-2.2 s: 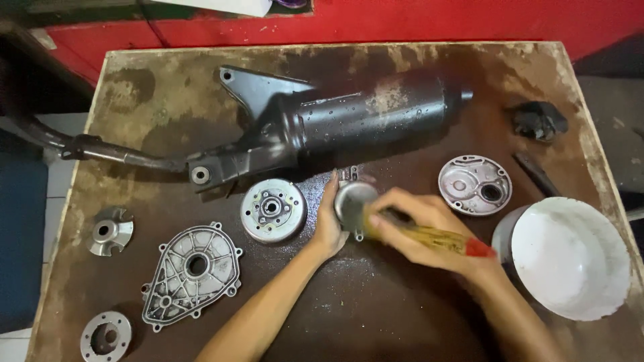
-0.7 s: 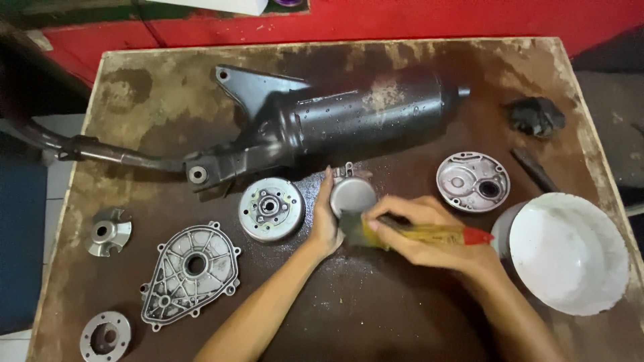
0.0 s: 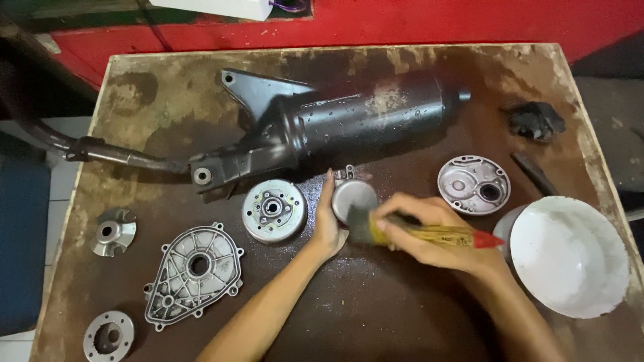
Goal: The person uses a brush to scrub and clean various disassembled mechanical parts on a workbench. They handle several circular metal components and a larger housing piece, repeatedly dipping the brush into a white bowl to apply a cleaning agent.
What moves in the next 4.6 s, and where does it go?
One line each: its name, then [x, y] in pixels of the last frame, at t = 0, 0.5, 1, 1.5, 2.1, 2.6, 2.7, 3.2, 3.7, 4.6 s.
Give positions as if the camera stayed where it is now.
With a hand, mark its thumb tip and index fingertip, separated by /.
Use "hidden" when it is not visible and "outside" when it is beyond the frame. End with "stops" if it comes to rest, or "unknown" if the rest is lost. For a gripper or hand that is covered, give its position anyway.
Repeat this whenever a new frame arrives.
yellow paintbrush with red tip: [423, 233] [421, 233] [422, 232] [420, 234] [431, 225] [430, 224] [432, 230] [354, 216] [214, 220] [254, 255]
small round metal cap with two tabs: [354, 201] [354, 203] [359, 204] [358, 206] [359, 203] [354, 194] [357, 197] [245, 201] [156, 212] [163, 210]
left hand: [324, 173]/[366, 179] [325, 174]/[367, 180] [330, 176]/[371, 182] [333, 178]/[373, 185] [328, 176]/[368, 182] [316, 172]/[363, 165] [315, 175]/[366, 168] [229, 195]/[229, 187] [134, 200]/[137, 198] [200, 274]/[147, 266]
right hand: [387, 214]/[381, 210] [385, 216]/[380, 211] [383, 217]/[377, 207] [383, 219]/[377, 210] [387, 215]/[378, 207] [387, 213]/[381, 205] [393, 213]/[388, 204] [306, 204]/[302, 191] [169, 218]/[170, 208] [211, 257]/[209, 248]

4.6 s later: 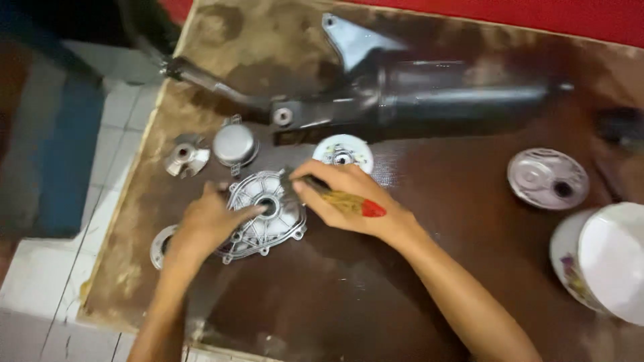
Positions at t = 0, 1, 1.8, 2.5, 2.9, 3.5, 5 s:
yellow paintbrush with red tip: [335, 197] outside [507, 207] [511, 210] [495, 220] [508, 211] [554, 208]
ribbed metal gearbox housing cover: [262, 214] [460, 187] [431, 164] [433, 171] [431, 172] [426, 172] [436, 182]
left hand: [262, 211]/[212, 194] [422, 162]/[486, 159] [399, 145]/[430, 142] [403, 149]/[436, 155] [400, 148]/[433, 156] [396, 151]/[429, 155] [388, 147]/[448, 156]
right hand: [297, 189]/[294, 182] [637, 255]/[628, 250] [479, 182]/[479, 181] [484, 186]/[480, 187] [476, 194]/[473, 194] [482, 191]/[479, 189] [499, 188]/[496, 180]

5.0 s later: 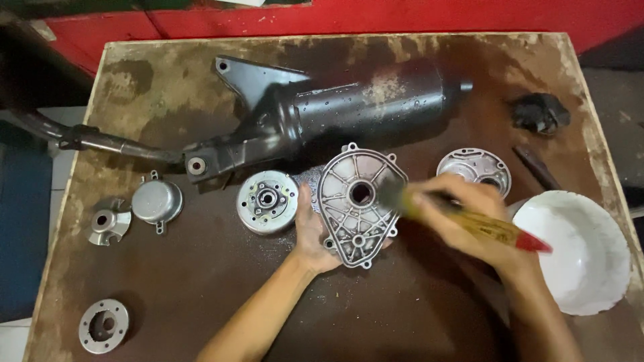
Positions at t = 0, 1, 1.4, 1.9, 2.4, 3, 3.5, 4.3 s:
yellow paintbrush with red tip: [463, 218] [435, 220] [416, 244] [430, 225] [433, 224] [430, 239] [431, 241] [428, 251]
ribbed metal gearbox housing cover: [359, 205] [361, 213] [365, 211] [369, 216] [364, 211] [348, 196] [347, 196] [337, 187]
left hand: [300, 181]/[367, 177] [303, 191]/[383, 196] [304, 196]/[377, 213] [313, 197]/[387, 215] [306, 199]/[382, 211] [285, 189]/[356, 175] [282, 193]/[355, 178] [275, 184]/[361, 177]
right hand: [410, 206]/[408, 197] [387, 207]/[383, 196] [374, 225]/[369, 215] [391, 205]/[389, 196] [391, 208]/[388, 197] [388, 217]/[383, 208] [386, 218]/[381, 208] [380, 234]/[373, 224]

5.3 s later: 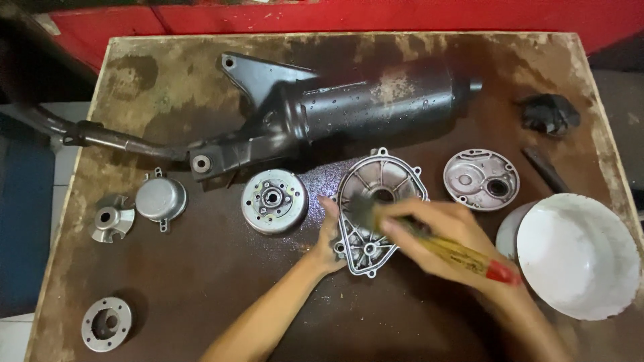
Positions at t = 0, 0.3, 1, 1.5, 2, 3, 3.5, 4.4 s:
yellow paintbrush with red tip: [431, 243] [439, 241] [448, 229] [450, 236] [446, 244] [452, 240] [433, 244] [444, 234]
ribbed metal gearbox housing cover: [377, 211] [377, 212] [358, 196] [358, 197] [354, 194] [359, 201] [363, 200] [378, 214]
left hand: [321, 202]/[384, 227] [319, 202]/[373, 206] [293, 191]/[364, 178] [291, 193]/[360, 177] [291, 191]/[359, 173] [293, 193]/[368, 180] [300, 191]/[367, 189] [324, 199]/[391, 200]
right hand: [390, 223]/[384, 212] [392, 219]/[385, 208] [403, 214]/[396, 195] [398, 222]/[388, 207] [392, 233]/[383, 215] [404, 219]/[405, 208] [390, 221]/[391, 210] [395, 219]/[394, 206]

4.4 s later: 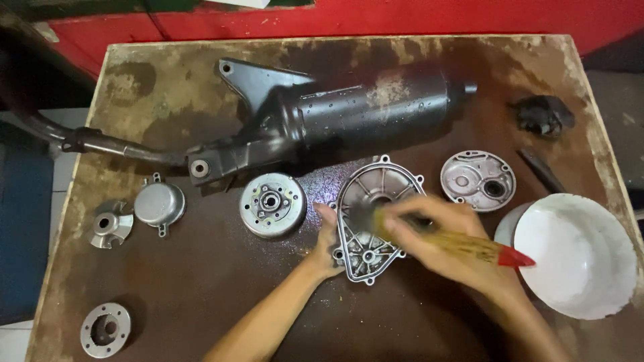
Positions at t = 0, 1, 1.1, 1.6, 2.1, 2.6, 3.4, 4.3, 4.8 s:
left hand: [321, 204]/[388, 204] [327, 208]/[374, 212] [327, 208]/[374, 212] [308, 235]/[350, 237] [310, 236]/[353, 241] [309, 236]/[354, 244] [316, 210]/[369, 226] [319, 204]/[368, 218] [322, 206]/[379, 217]

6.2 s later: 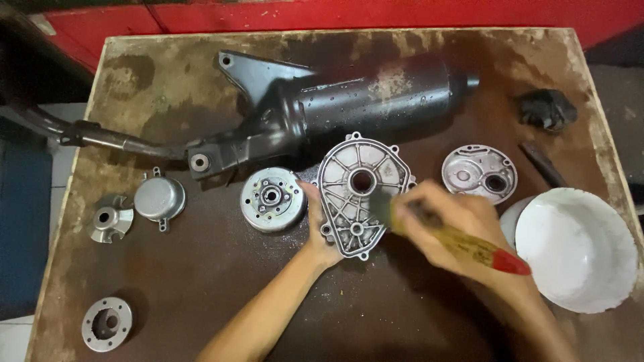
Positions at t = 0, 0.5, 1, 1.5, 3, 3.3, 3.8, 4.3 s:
yellow paintbrush with red tip: [448, 236] [446, 232] [435, 225] [435, 231] [433, 252] [457, 261] [627, 271] [545, 252]
ribbed metal gearbox housing cover: [361, 194] [357, 196] [365, 201] [378, 211] [378, 212] [373, 212] [374, 206] [379, 208]
left hand: [299, 181]/[369, 177] [294, 184]/[365, 173] [305, 183]/[381, 186] [320, 193]/[380, 207] [320, 191]/[373, 202] [322, 192]/[360, 204] [325, 189]/[376, 188] [324, 189]/[397, 206]
right hand: [399, 220]/[397, 212] [398, 211]/[398, 203] [393, 213]/[392, 202] [386, 218]/[384, 205] [384, 233]/[380, 219] [411, 239]/[413, 227] [596, 257]/[607, 259] [487, 220]/[493, 213]

